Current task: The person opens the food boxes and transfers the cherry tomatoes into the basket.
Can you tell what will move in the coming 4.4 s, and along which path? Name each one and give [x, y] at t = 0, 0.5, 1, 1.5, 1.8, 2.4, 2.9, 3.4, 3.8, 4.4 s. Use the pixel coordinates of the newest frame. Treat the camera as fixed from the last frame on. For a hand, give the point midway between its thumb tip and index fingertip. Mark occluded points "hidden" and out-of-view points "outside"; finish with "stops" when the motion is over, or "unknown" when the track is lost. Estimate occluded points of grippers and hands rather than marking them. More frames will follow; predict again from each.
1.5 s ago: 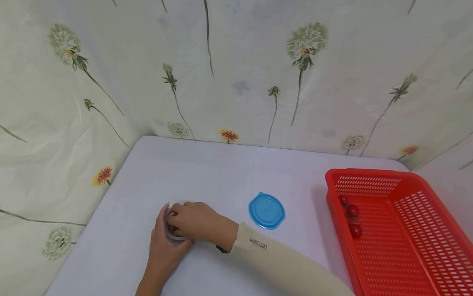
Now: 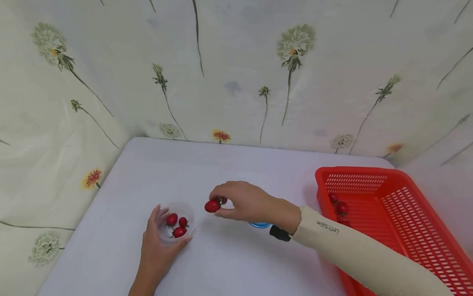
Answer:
red cherry tomato: [212, 206] [250, 202] [299, 203] [337, 195] [344, 199] [338, 206] [337, 206] hidden hidden hidden
right hand: [223, 208] [258, 205] [303, 205] [340, 198] [349, 201] [340, 209] [340, 209] [344, 201] [335, 191] [282, 188]

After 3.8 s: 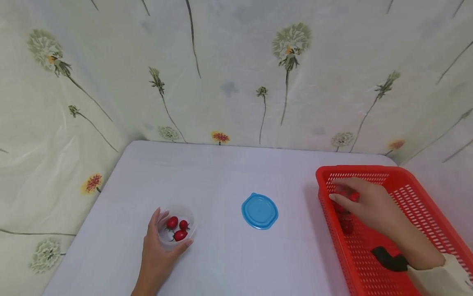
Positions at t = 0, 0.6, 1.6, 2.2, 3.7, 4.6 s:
red cherry tomato: [180, 235] [180, 235] [180, 235] hidden [169, 224] [210, 206]
right hand: [337, 191] [282, 189] [204, 219] [189, 231] [179, 223] [217, 207]

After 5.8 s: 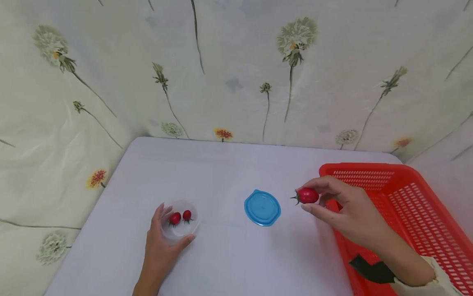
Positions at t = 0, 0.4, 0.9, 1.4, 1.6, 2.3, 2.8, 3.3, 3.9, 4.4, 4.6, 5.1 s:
red cherry tomato: [307, 196] [323, 195] [338, 193] [340, 196] [340, 199] [342, 206] hidden hidden [344, 206] stops
right hand: [308, 197] [327, 195] [340, 191] [343, 198] [342, 201] [338, 208] [345, 194] [319, 184] [238, 210] [190, 220] [189, 220] [182, 225]

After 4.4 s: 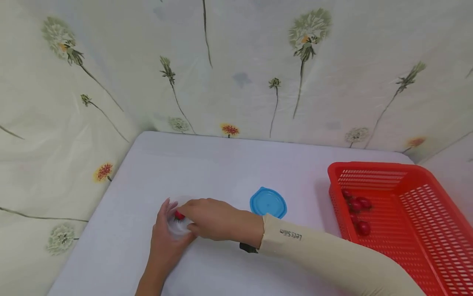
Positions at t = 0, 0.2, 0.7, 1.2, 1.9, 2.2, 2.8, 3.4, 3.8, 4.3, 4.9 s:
red cherry tomato: [180, 215] [180, 215] hidden hidden [175, 219] [175, 218] [184, 203] [216, 202] [251, 203] [299, 201] [347, 194]
right hand: [197, 217] [195, 216] [187, 221] [189, 222] [188, 220] [186, 218] [192, 207] [223, 206] [254, 208] [299, 202] [346, 196]

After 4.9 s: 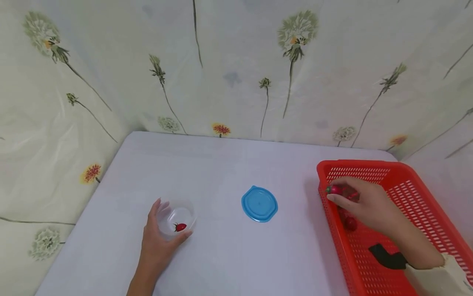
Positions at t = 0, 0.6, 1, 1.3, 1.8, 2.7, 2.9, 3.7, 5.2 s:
red cherry tomato: [335, 191] hidden hidden hidden [356, 226] stops
small red cherry tomato: [180, 227] [180, 227] [180, 227] [180, 227] [180, 227] [180, 227] [180, 227] hidden [179, 207]
right hand: [335, 193] [341, 212] [339, 210] [339, 210] [343, 189] [193, 214] [185, 214] [190, 220] [187, 210]

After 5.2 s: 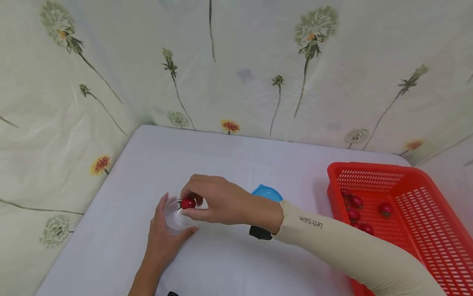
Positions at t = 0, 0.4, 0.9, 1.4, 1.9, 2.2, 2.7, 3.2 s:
small red cherry tomato: [188, 203] [231, 221] [297, 205] [353, 199] [360, 202] [361, 206] [362, 207] hidden
right hand: [197, 207] [232, 223] [295, 206] [348, 197] [361, 201] [362, 208] [366, 206] [359, 219]

